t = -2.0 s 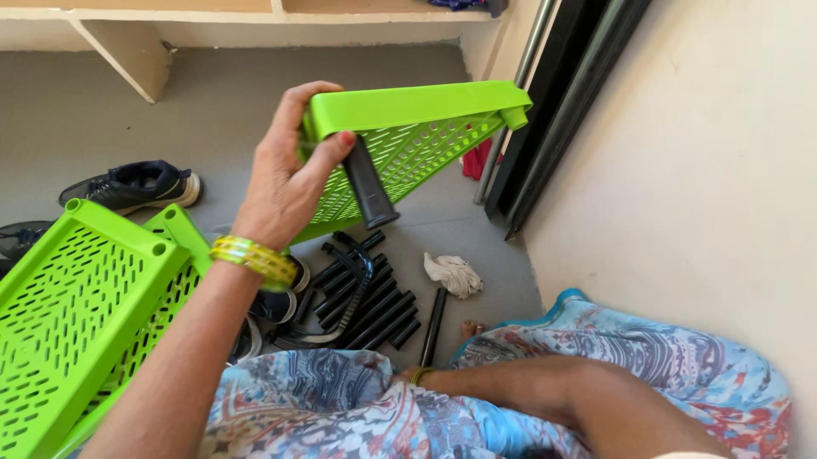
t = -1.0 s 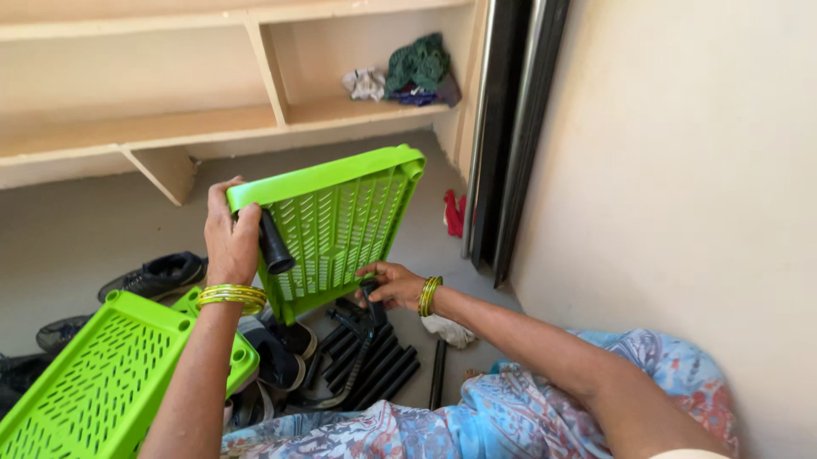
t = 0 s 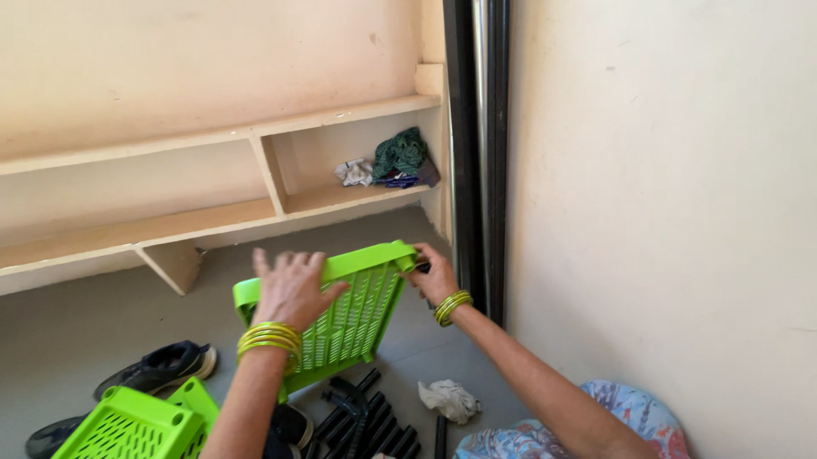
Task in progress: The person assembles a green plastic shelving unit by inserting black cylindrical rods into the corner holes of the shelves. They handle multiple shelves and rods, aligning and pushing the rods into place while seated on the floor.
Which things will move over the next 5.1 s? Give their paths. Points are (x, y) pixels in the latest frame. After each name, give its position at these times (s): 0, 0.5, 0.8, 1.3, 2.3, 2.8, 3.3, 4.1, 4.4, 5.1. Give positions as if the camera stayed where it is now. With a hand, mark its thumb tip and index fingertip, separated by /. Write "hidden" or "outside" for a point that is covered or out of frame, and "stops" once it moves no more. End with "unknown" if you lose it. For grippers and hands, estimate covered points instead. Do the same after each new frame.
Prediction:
green perforated plastic shelf: (337, 312) (341, 303) (356, 300) stops
short black plastic rod: (423, 268) (425, 241) (430, 246) (430, 242) (426, 245) (431, 249) (423, 250) stops
left hand: (338, 280)/(318, 258) (343, 249)/(320, 246) (366, 244)/(342, 241) (372, 245)/(348, 241) (382, 259)/(351, 254) (389, 269)/(355, 264) stops
right hand: (400, 270)/(406, 247) (436, 240)/(445, 231) (434, 245)/(450, 241) (432, 247)/(448, 246) (423, 259)/(434, 241) (418, 254)/(430, 267) (419, 262)/(437, 253) stops

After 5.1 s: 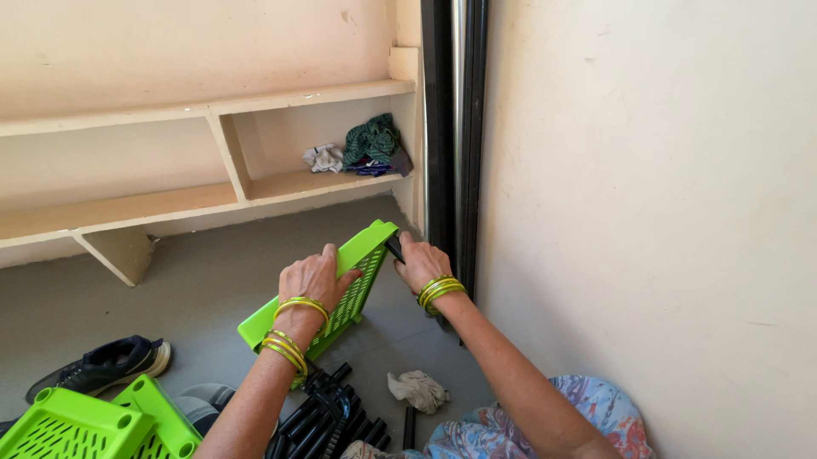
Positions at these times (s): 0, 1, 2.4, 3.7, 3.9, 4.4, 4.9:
green perforated plastic shelf: (329, 296) (292, 289) (306, 296) (291, 298) (287, 297) (311, 297) (320, 309)
short black plastic rod: (397, 249) (225, 232) (163, 355) (158, 379) (157, 374) (167, 386) (214, 437)
left hand: (360, 272)/(328, 265) (191, 279)/(180, 268) (333, 277)/(318, 260) (296, 289)/(275, 278) (298, 291)/(277, 280) (325, 276)/(306, 265) (351, 257)/(329, 248)
right hand: (397, 263)/(409, 248) (413, 278)/(430, 265) (373, 273)/(386, 251) (308, 428)/(302, 424) (302, 423)/(300, 421) (322, 419)/(310, 408) (403, 274)/(411, 260)

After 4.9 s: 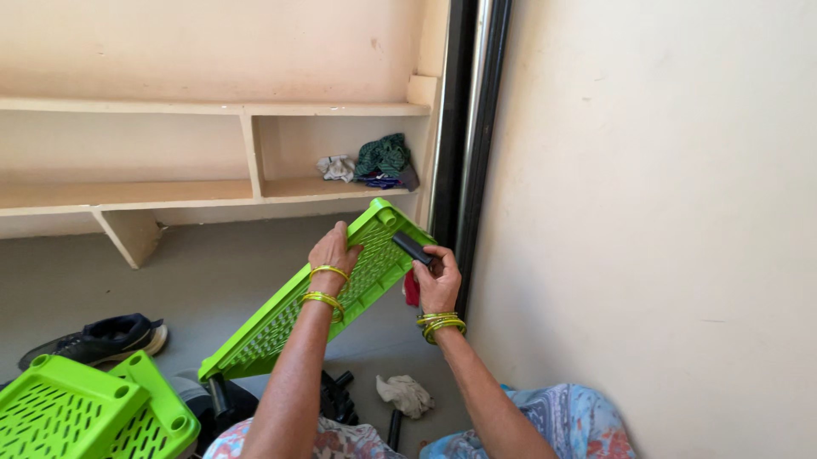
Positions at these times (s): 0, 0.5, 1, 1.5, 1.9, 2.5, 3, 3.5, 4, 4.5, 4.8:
green perforated plastic shelf: (329, 291) (328, 286) (329, 289) (329, 290) (320, 302) (316, 310) (309, 316) stops
short black plastic rod: (220, 395) (223, 393) (226, 395) (227, 399) (219, 412) (215, 412) (206, 419) (203, 416) (199, 417) (205, 416) (198, 414)
left hand: (363, 246)/(344, 236) (364, 247)/(345, 237) (364, 251)/(347, 240) (366, 253)/(349, 242) (369, 260)/(354, 247) (374, 266)/(360, 254) (373, 271)/(360, 258) stops
right hand: (411, 264)/(420, 253) (417, 253)/(428, 244) (412, 252)/(424, 242) (406, 250)/(411, 233) (417, 244)/(418, 237) (410, 256)/(420, 239) (417, 248)/(415, 253) (406, 257)/(415, 249) (408, 255)/(417, 246) (420, 249)/(413, 255) (402, 257)/(412, 249)

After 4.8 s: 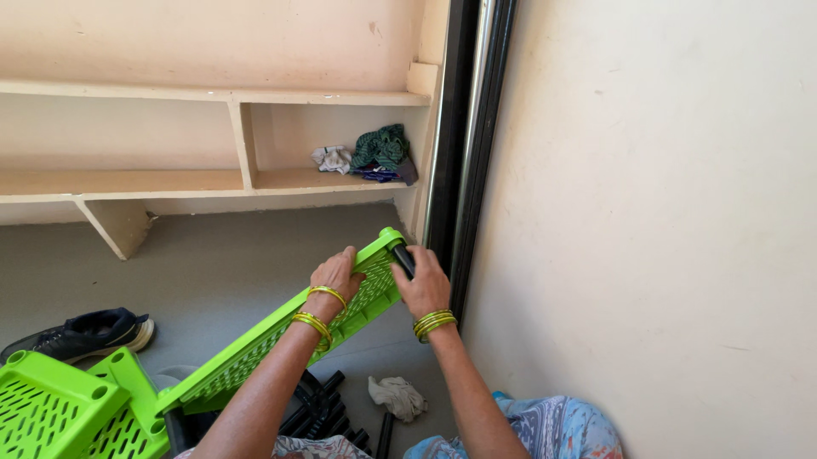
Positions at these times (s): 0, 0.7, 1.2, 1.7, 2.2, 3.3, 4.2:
green perforated plastic shelf: (296, 324) (297, 323) (298, 324) (297, 323) (298, 319) (309, 279) (300, 274)
short black plastic rod: (177, 430) (177, 430) (180, 431) (176, 429) (173, 419) hidden (171, 372)
short black plastic rod: (405, 260) (406, 261) (411, 267) (407, 262) (405, 258) (354, 236) (353, 266)
left hand: (363, 276)/(350, 262) (364, 276)/(351, 262) (364, 277)/(353, 264) (364, 279)/(352, 264) (362, 276)/(350, 261) (312, 254)/(290, 243) (303, 270)/(283, 257)
right hand: (399, 262)/(411, 253) (405, 254)/(410, 252) (409, 256)/(406, 259) (396, 270)/(409, 253) (395, 263)/(408, 248) (298, 427)/(301, 422) outside

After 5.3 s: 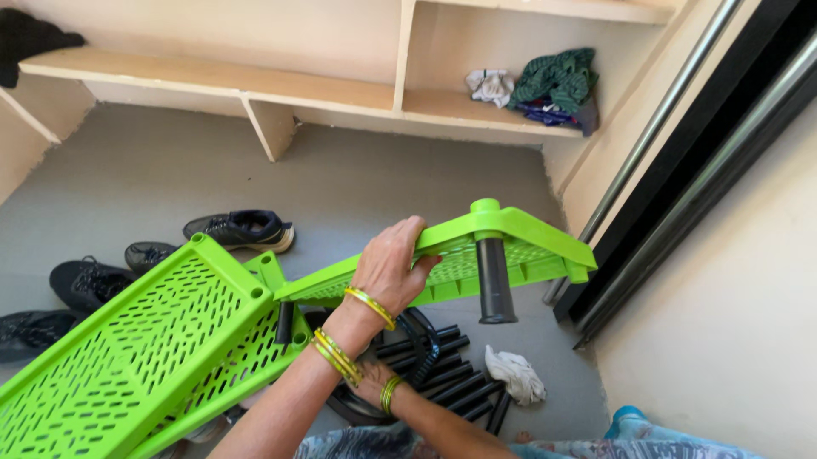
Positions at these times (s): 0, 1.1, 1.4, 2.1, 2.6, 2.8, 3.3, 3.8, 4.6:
green perforated plastic shelf: (434, 261) (468, 242) (445, 245) (436, 312) (448, 318) (446, 328) (441, 337) (443, 341) (447, 353)
short black plastic rod: (285, 321) (433, 342) (440, 358) (494, 437) (499, 446) (507, 458) outside outside outside
short black plastic rod: (494, 279) (411, 234) (324, 256) (318, 306) (312, 348) (309, 366) hidden hidden outside
short black plastic rod: hidden (570, 259) (580, 209) (519, 238) (570, 289) (546, 315) (548, 304) (541, 305) (537, 317)
left hand: (437, 257)/(418, 241) (391, 236)/(376, 212) (360, 258)/(348, 239) (406, 267)/(392, 241) (404, 243)/(400, 223) (399, 258)/(399, 237) (418, 275)/(400, 262) (431, 279)/(412, 264) (435, 302)/(409, 277)
right hand: (357, 383)/(350, 375) (543, 253)/(547, 243) (542, 219)/(550, 204) (497, 258)/(500, 226) (589, 297)/(560, 261) (556, 319)/(561, 265) (558, 323)/(598, 305) (541, 323)/(557, 304) (528, 339)/(552, 308)

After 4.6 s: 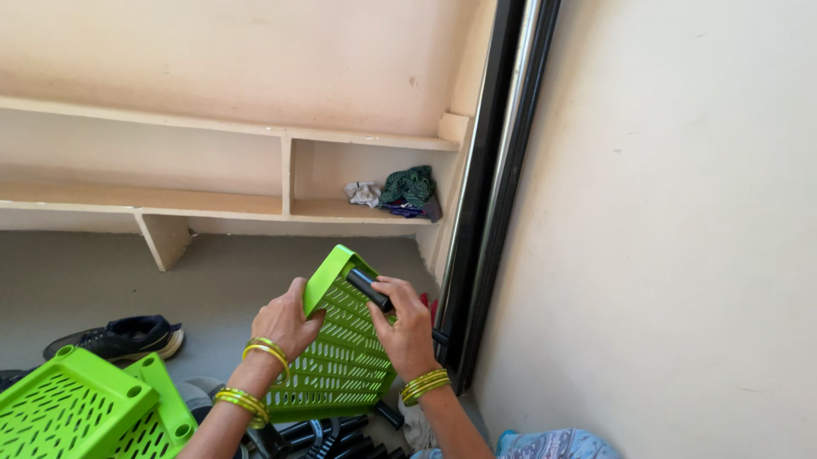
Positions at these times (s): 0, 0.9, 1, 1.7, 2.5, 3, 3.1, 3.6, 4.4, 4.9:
short black plastic rod: (389, 414) (392, 405) (393, 402) (397, 396) (390, 400) stops
short black plastic rod: (266, 437) (289, 458) (283, 458) outside outside outside outside outside outside (299, 456)
left hand: (321, 311)/(303, 296) (328, 317)/(309, 300) (328, 316)/(309, 301) (327, 317)/(307, 304) (333, 319)/(314, 307) (333, 321)/(312, 309) (331, 321)/(312, 307) (335, 320)/(314, 308) stops

